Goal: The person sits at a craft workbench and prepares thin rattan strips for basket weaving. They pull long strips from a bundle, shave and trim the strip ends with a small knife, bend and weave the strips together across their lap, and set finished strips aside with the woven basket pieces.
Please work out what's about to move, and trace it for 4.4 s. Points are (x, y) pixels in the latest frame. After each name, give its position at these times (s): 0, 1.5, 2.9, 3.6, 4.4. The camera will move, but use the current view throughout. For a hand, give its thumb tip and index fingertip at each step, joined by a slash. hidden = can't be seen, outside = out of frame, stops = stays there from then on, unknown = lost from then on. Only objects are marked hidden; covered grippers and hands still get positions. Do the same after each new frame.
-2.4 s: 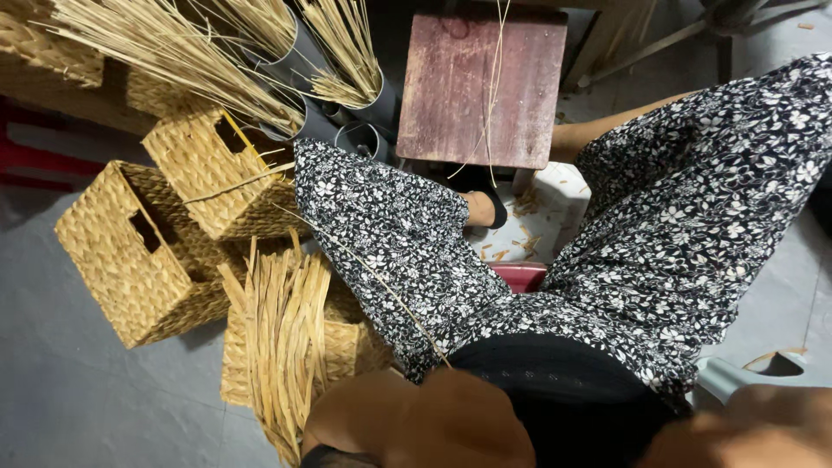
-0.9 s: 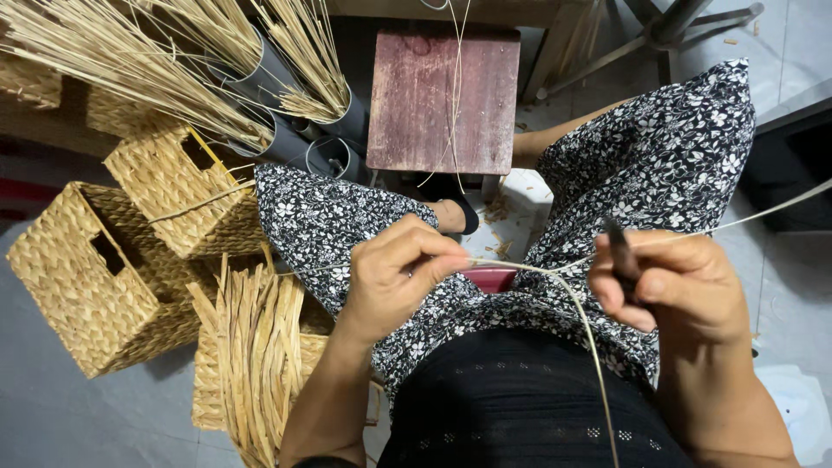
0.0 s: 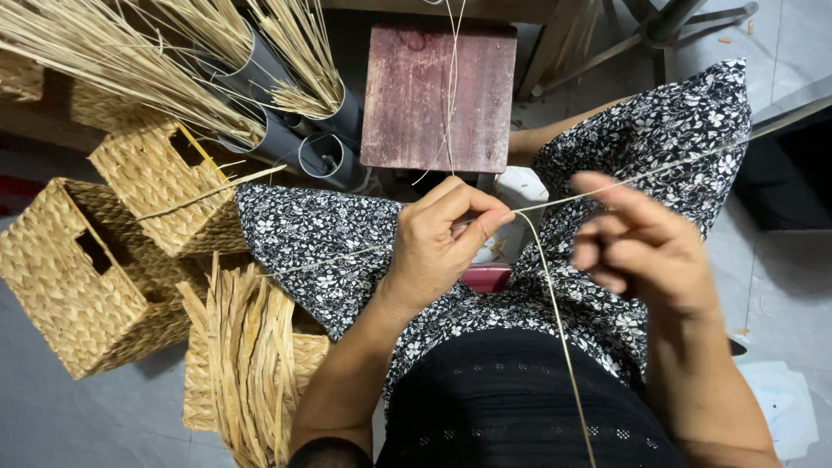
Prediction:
small knife with black handle: hidden (569, 180) (544, 160) (522, 164) (549, 145)
thin split rattan strip: (517, 212) (534, 172) (520, 152) (508, 152) (507, 137)
left hand: (506, 214)/(497, 210) (482, 192)/(478, 191) (480, 160)/(477, 157) (492, 155)/(490, 153) (491, 145)/(488, 144)
right hand: (619, 243)/(590, 184) (583, 194)/(556, 162) (556, 165)/(530, 139) (531, 168)/(513, 145) (550, 142)/(535, 122)

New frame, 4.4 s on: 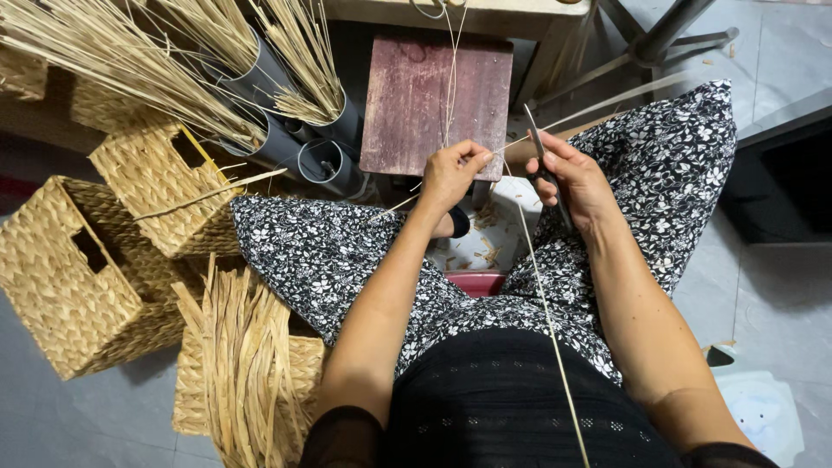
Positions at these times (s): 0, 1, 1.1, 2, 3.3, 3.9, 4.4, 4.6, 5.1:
small knife with black handle: (543, 159) (517, 178) (516, 181) (504, 192) (387, 90) (402, 96) outside outside outside
thin split rattan strip: (503, 149) (489, 180) (491, 183) (491, 188) (417, 193) (370, 208) (391, 221) (395, 216) (391, 196)
left hand: (487, 156)/(484, 155) (466, 176)/(469, 174) (466, 174)/(468, 173) (467, 178)/(467, 177) (429, 132)/(433, 143) (384, 155)/(403, 160) (405, 209)/(417, 220) (405, 208)/(417, 219) (400, 196)/(412, 205)
right hand: (545, 156)/(530, 136) (514, 174)/(499, 160) (510, 177)/(496, 162) (496, 182)/(481, 168) (431, 133)/(392, 85) (423, 111)/(397, 54) (499, 25)/outside (503, 23)/outside (490, 25)/outside

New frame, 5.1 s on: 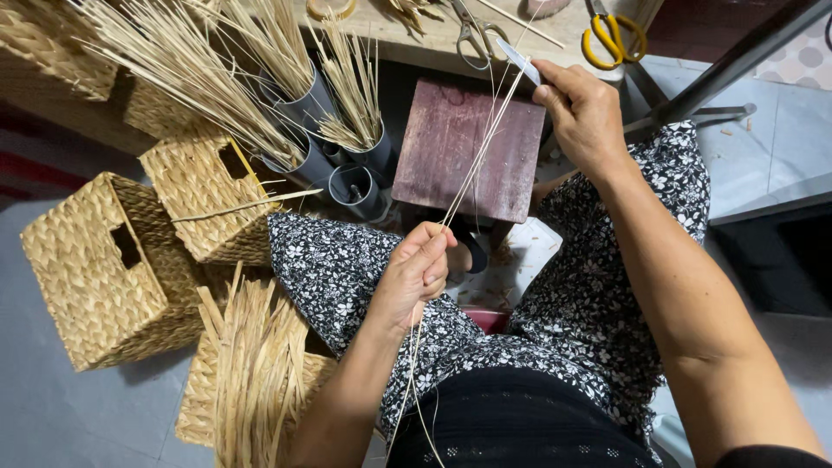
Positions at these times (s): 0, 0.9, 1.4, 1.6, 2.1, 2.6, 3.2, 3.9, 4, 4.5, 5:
small knife with black handle: (529, 70) (593, 63) (625, 59) (607, 58) (608, 20) (645, 22) (739, 39) (723, 47) (724, 46) (718, 33) (662, 40)
thin split rattan strip: (438, 237) (451, 183) (496, 153) (431, 146) (455, 105) (462, 96) stops
left hand: (439, 235)/(449, 244) (453, 188)/(467, 192) (457, 214)/(472, 218) (428, 170)/(440, 166) (457, 121)/(457, 108) (542, 195)/(549, 178) (548, 172)/(535, 181) (553, 189)/(543, 195) (553, 192)/(547, 203) (553, 187)/(548, 195) (556, 213)/(553, 214)
right hand: (537, 93)/(534, 59) (494, 119)/(484, 109) outside outside (584, 1)/outside outside (715, 22)/(700, 20) (707, 21)/(691, 26) (703, 22)/(689, 23) (690, 18)/(676, 16) (634, 30)/(625, 33)

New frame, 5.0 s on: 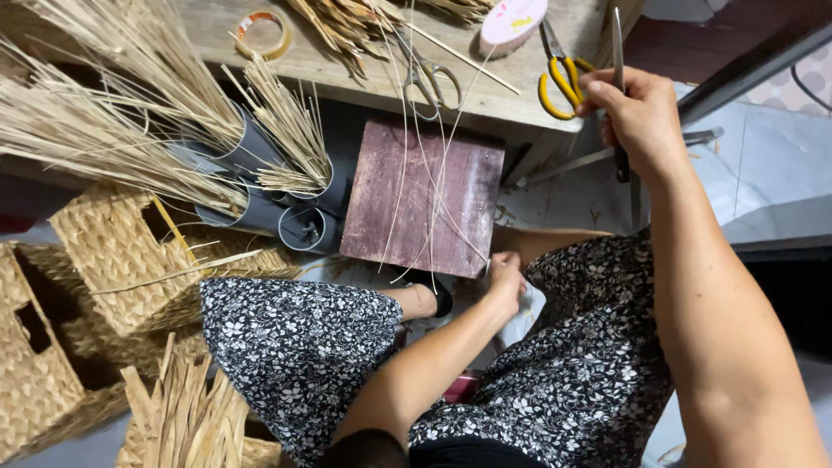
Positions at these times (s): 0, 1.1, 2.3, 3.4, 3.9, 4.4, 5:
small knife with black handle: (620, 94) hidden hidden (593, 127) (595, 124) (601, 98) (575, 214)
thin split rattan strip: (407, 143) (436, 144) (419, 118) (401, 170) stops
pair of thin rattan strips: (443, 159) (445, 146) (419, 118) (401, 170) stops
wide flat rattan strip: (452, 52) (450, 55) hidden (296, 193) (301, 180) (306, 174) (191, 373)
left hand: (520, 249)/(518, 249) (440, 190)/(435, 171) (420, 163)/(422, 147) unknown
right hand: (591, 81)/(582, 83) (511, 98)/(520, 85) outside (580, 60)/(575, 74) (583, 57)/(574, 70) (585, 56)/(575, 70) (533, 217)/(519, 222)

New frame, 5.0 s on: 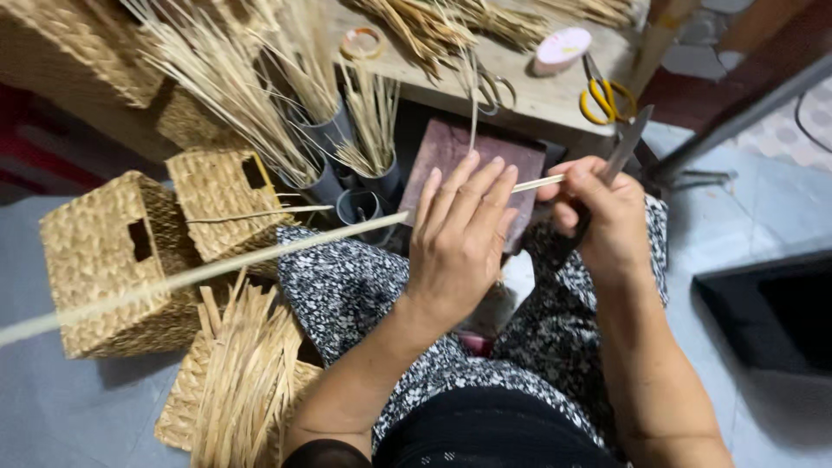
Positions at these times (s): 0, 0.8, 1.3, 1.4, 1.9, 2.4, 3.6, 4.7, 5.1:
small knife with black handle: (611, 169) (562, 301) (555, 319) (555, 319) (555, 326) (570, 334) (567, 334) (566, 331) (565, 313)
wide flat rattan strip: (312, 242) (386, 286) (386, 291) (386, 291) (389, 292) (404, 295) (409, 296) (401, 300) (416, 298)
left hand: (508, 216)/(510, 177) (503, 277)/(509, 264) (513, 297)/(517, 278) (513, 298)/(519, 278) (517, 305)/(522, 286) (533, 311)/(534, 295) (541, 310)/(536, 299) (542, 317)/(538, 309) (541, 314)/(540, 300)
right hand: (578, 170)/(566, 177) (580, 315)/(550, 262) (581, 324)/(528, 286) (581, 325)/(529, 286) (582, 329)/(525, 305) (597, 339)/(544, 310) (592, 343)/(549, 317) (583, 332)/(566, 317) (591, 316)/(571, 306)

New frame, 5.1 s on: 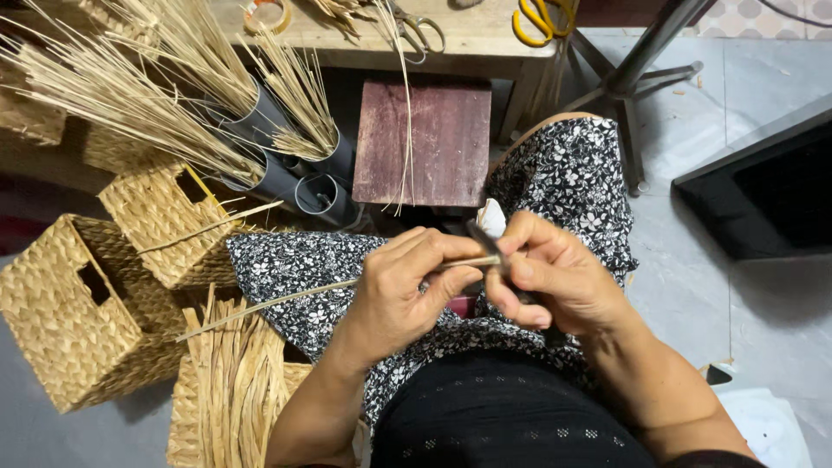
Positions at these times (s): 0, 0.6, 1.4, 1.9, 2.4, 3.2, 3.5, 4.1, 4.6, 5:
small knife with black handle: (503, 263) (496, 264) (608, 226) (523, 235) (453, 242) (481, 150) (502, 112) (477, 107) (475, 64) (505, 31)
wide flat rattan strip: (345, 285) (351, 290) (500, 246) outside (463, 154) (465, 172) (468, 181) (457, 158) (431, 214) (426, 226)
left hand: (475, 271)/(471, 257) (476, 266)/(470, 264) (497, 268)/(491, 240) (500, 295)/(494, 280) (435, 272)/(453, 290) (401, 337)/(407, 354) (389, 348)/(400, 363) (457, 160)/(477, 179) (419, 241)/(429, 263) (388, 316)/(400, 335)
right hand: (528, 260)/(509, 254) (509, 260)/(495, 257) (628, 234)/(607, 211) (710, 224)/(726, 197) (453, 256)/(460, 228) (485, 167)/(485, 145) (507, 123)/(509, 103) (477, 121)/(480, 97) (480, 73)/(487, 63) (509, 44)/(516, 46)

